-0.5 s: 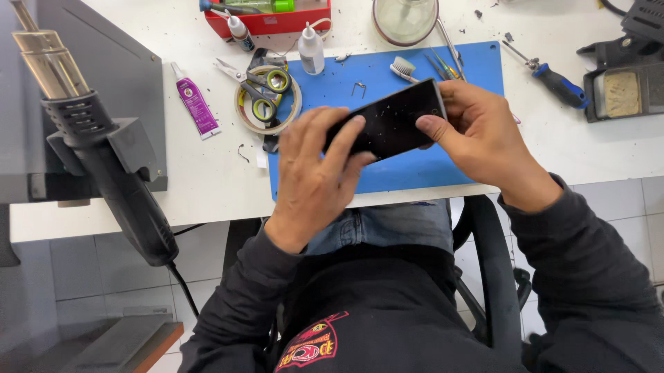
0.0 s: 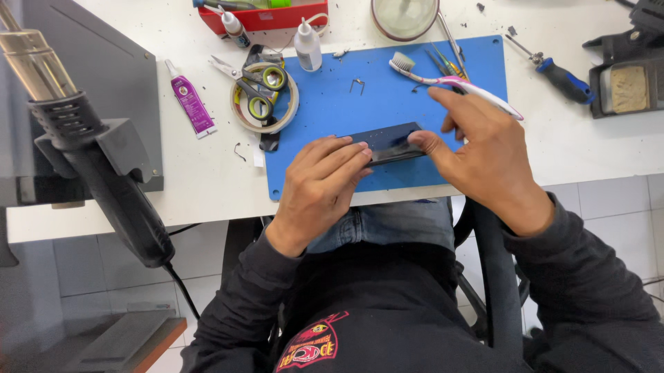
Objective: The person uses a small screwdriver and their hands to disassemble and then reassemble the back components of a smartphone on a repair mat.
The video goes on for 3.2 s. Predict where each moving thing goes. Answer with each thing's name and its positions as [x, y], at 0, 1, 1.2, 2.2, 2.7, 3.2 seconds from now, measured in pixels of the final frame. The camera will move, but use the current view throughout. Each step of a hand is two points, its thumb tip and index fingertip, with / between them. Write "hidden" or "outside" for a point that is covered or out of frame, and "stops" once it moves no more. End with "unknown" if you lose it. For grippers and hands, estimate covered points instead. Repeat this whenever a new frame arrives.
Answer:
left hand: [369, 166]/[369, 154] [327, 152]/[331, 137] [341, 163]/[327, 134] [340, 157]/[326, 126] [397, 154]/[391, 124] [410, 141]/[401, 105]
right hand: [412, 133]/[429, 95] [413, 126]/[411, 125] [361, 191]/[388, 118] [386, 146]/[378, 134] [396, 144]/[396, 128] [427, 98]/[436, 63]

